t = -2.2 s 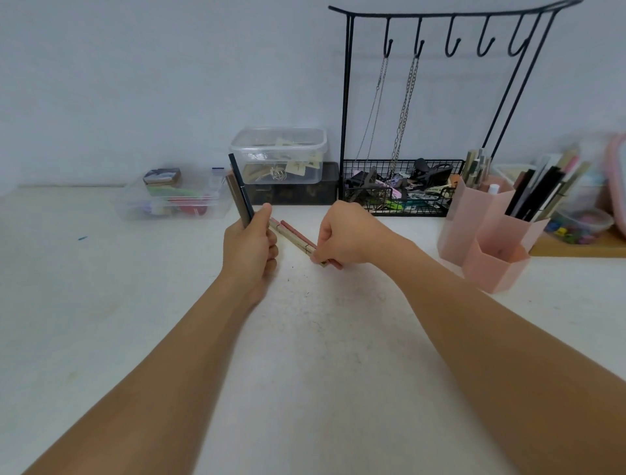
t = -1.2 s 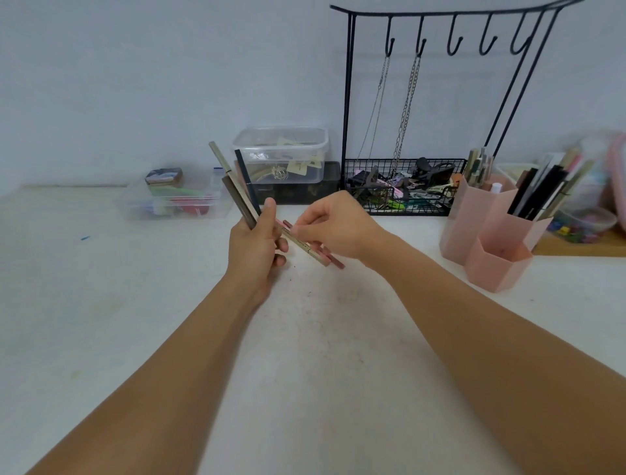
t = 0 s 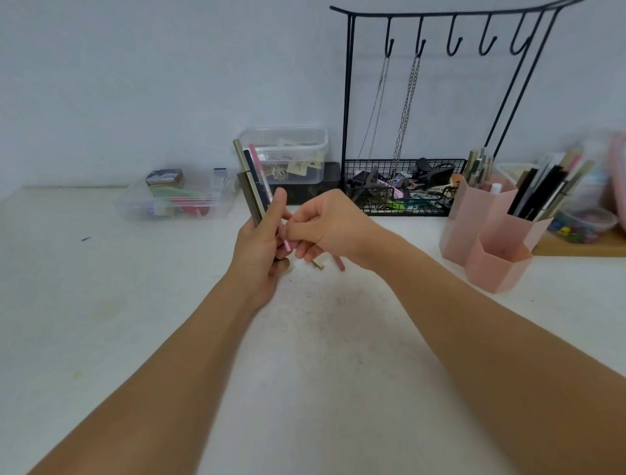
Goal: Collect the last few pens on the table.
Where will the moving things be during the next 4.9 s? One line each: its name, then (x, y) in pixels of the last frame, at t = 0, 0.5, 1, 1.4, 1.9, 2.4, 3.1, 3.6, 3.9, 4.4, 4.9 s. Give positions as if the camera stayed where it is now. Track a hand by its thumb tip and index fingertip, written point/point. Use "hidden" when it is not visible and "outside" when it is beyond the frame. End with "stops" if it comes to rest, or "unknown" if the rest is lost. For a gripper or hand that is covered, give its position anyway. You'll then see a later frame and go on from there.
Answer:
bunch of pens: (255, 203) (257, 202) (245, 197) (253, 204) (260, 202) (264, 203) (243, 198) (250, 200) (256, 200) (278, 205) (272, 201)
beige pen: (250, 184) (254, 191) (241, 187) (249, 197) hidden hidden hidden hidden hidden hidden hidden
pink and white pen: (269, 196) (265, 194) (249, 187) (256, 191) (264, 188) (275, 192) (252, 185) (261, 190) (266, 190) (273, 189) (280, 189)
dusty red pen: (335, 258) (335, 258) (328, 240) (333, 242) (294, 196) (273, 209) (247, 191) (255, 193) (259, 192) (282, 190) hidden
beige pen: (306, 256) (306, 256) (306, 256) (306, 256) (306, 256) (306, 256) (306, 256) (305, 240) (337, 238) (287, 193) (270, 191)
left hand: (285, 190)/(289, 221) (281, 208)/(290, 226) (271, 201)/(262, 234) (277, 203)/(276, 230) (281, 192)/(285, 225) (286, 207)/(301, 232) (268, 197)/(263, 227) (277, 202)/(271, 227) (282, 208)/(277, 228) (309, 198)/(300, 233) (297, 206)/(293, 225)
right hand: (284, 234)/(289, 242) (292, 238)/(295, 238) (323, 249)/(344, 249) (339, 248)/(352, 256) (296, 212)/(299, 225) (281, 233)/(284, 240) (289, 243)/(309, 237) (318, 253)/(333, 249) (353, 250)/(366, 255) (301, 226)/(298, 232) (293, 221)/(298, 208)

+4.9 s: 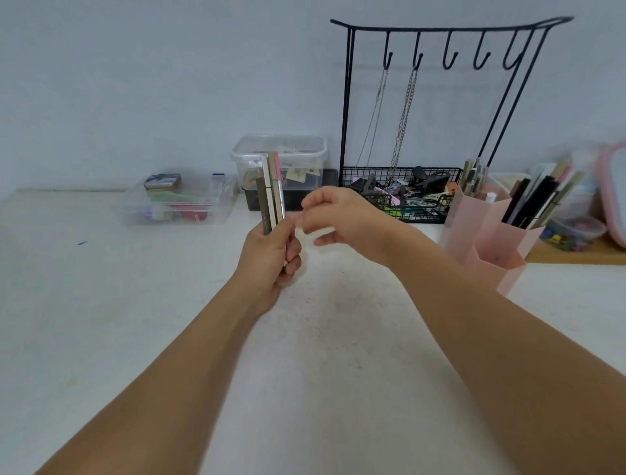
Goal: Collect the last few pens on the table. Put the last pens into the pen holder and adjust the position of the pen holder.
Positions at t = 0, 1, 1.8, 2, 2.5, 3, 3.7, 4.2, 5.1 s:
bunch of pens: (272, 208) (442, 213) (457, 262) (512, 260) (519, 248) (451, 218) (436, 251) (438, 249) (442, 253)
pink pen holder: (488, 244) (488, 244) (399, 265) (393, 265) (387, 262) (384, 261) (382, 261) (384, 261) (387, 260)
left hand: (297, 213)/(293, 231) (360, 252)/(370, 252) (414, 268)/(385, 228) (404, 266)/(376, 236) (389, 264)/(358, 229) (391, 265)/(357, 228) (393, 264)/(360, 227) (388, 265)/(360, 228) (389, 265)/(358, 233)
right hand: (293, 228)/(298, 214) (414, 192)/(413, 224) (423, 263)/(423, 290) (477, 228)/(460, 264) (477, 237)/(485, 263) (424, 208)/(419, 235) (403, 249)/(410, 250) (407, 246)/(436, 227) (407, 248)/(449, 211)

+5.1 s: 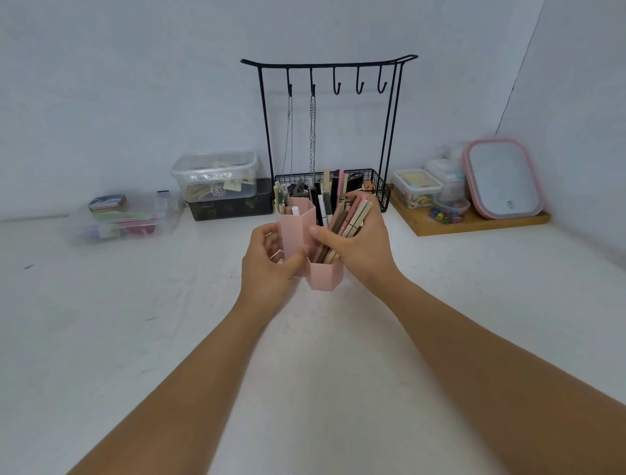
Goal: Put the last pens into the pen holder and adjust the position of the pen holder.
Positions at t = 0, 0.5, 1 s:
bunch of pens: (341, 232) (343, 232) (336, 204)
pink pen holder: (310, 246) (312, 244) (316, 213)
left hand: (307, 247)/(282, 226) (302, 244)/(282, 221) (303, 223)/(296, 199)
right hand: (314, 231)/(344, 201) (306, 269)/(330, 226) (307, 230)/(329, 204)

